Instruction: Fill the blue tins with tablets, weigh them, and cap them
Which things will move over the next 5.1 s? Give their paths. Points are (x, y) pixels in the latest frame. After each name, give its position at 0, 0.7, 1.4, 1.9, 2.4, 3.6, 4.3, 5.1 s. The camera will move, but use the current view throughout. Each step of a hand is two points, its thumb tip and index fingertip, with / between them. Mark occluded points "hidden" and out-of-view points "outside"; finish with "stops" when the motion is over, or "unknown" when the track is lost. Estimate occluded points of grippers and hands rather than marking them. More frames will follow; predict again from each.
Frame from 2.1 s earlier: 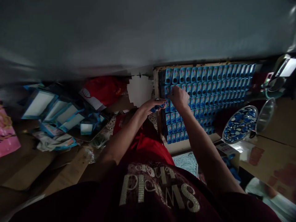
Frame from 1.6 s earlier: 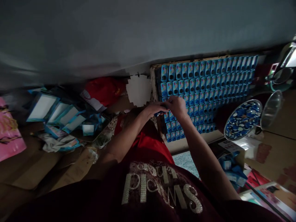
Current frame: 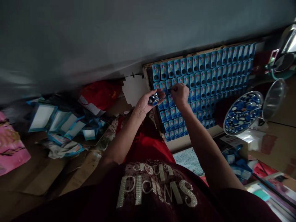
handful of blue round caps: (154, 99) (158, 96) (163, 89) (162, 90) (166, 92) (172, 93) (174, 92) (177, 89)
left hand: (157, 90)/(161, 90) (160, 89)/(164, 84) (165, 79)/(171, 79) (162, 80)/(168, 76) (167, 83)/(172, 80) (179, 89)/(180, 83) (177, 88)/(181, 83) (183, 86)/(187, 80)
right hand: (173, 90)/(172, 88) (164, 99)/(161, 96) (178, 90)/(176, 89) (173, 88)/(176, 89) (178, 95)/(177, 95) (187, 90)/(185, 87) (185, 86)/(186, 84) (190, 83)/(192, 82)

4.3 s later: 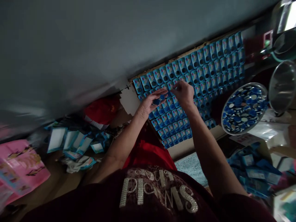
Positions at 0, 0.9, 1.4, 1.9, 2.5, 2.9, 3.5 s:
handful of blue round caps: (158, 100) (162, 96) (161, 107) (163, 100) (164, 96) (163, 94) (161, 87)
left hand: (161, 96)/(164, 89) (166, 92)/(170, 85) (165, 106)/(170, 99) (167, 97)/(169, 94) (162, 86)/(168, 87) (162, 86)/(169, 86) (160, 85)/(164, 79)
right hand: (170, 90)/(170, 89) (178, 86)/(180, 84) (167, 103)/(163, 103) (181, 92)/(179, 92) (178, 83)/(179, 82) (168, 96)/(166, 95) (175, 70)/(179, 68)

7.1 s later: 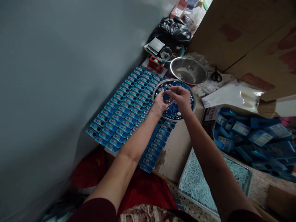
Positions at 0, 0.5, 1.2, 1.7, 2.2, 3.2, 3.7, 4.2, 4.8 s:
handful of blue round caps: (166, 97) (124, 131) (105, 134) (103, 134) (106, 136) (99, 138) (102, 140) (103, 137) (96, 149)
left hand: (163, 89)/(167, 91) (125, 126)/(124, 125) (102, 128)/(103, 127) (103, 136)/(103, 128) (109, 138)/(107, 130) (91, 136)/(94, 130) (97, 136)/(99, 134) (100, 132)/(101, 130) (84, 142)/(92, 139)
right hand: (168, 92)/(168, 89) (120, 125)/(125, 122) (111, 122)/(111, 123) (115, 116)/(115, 113) (112, 131)/(110, 132) (102, 125)/(103, 125) (105, 132)/(104, 132) (108, 125)/(106, 120) (95, 146)/(95, 146)

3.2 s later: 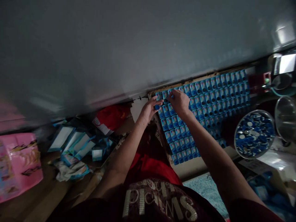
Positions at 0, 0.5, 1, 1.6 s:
handful of blue round caps: (157, 107) (157, 111) (153, 106) (148, 113)
left hand: (155, 100)/(157, 96) (156, 103)/(159, 103) (153, 100)/(155, 99) (144, 100)/(150, 102)
right hand: (167, 98)/(166, 97) (164, 106)/(163, 105) (166, 100)/(166, 94) (149, 111)/(146, 109)

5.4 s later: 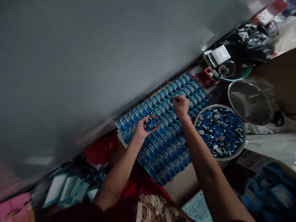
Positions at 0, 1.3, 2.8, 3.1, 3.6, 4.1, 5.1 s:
handful of blue round caps: (151, 124) (152, 116) (149, 116) (150, 117) (150, 121) (149, 122) (153, 125)
left hand: (149, 116)/(151, 116) (149, 108)/(152, 108) (146, 108)/(150, 106) (147, 111)/(151, 109) (148, 113)/(152, 111) (147, 114)/(153, 112) (154, 116)/(156, 114)
right hand: (173, 100)/(170, 98) (164, 106)/(162, 106) (161, 104)/(161, 102) (158, 104)/(156, 102) (156, 108)/(155, 107) (156, 105)/(159, 104) (155, 118)/(154, 117)

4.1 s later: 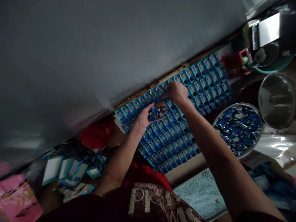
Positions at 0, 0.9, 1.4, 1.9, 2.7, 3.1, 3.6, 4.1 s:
handful of blue round caps: (155, 113) (160, 117) (172, 118) (172, 116) (172, 111) (171, 112) (169, 114) (166, 116)
left hand: (154, 103)/(162, 102) (162, 106)/(165, 105) (177, 109)/(176, 110) unknown
right hand: (164, 92)/(168, 92) (164, 109)/(163, 108) (181, 113)/(176, 110) (186, 111)/(185, 111) (191, 98)/(193, 93) (181, 109)/(178, 107) (183, 100)/(185, 97) (178, 113)/(175, 110)

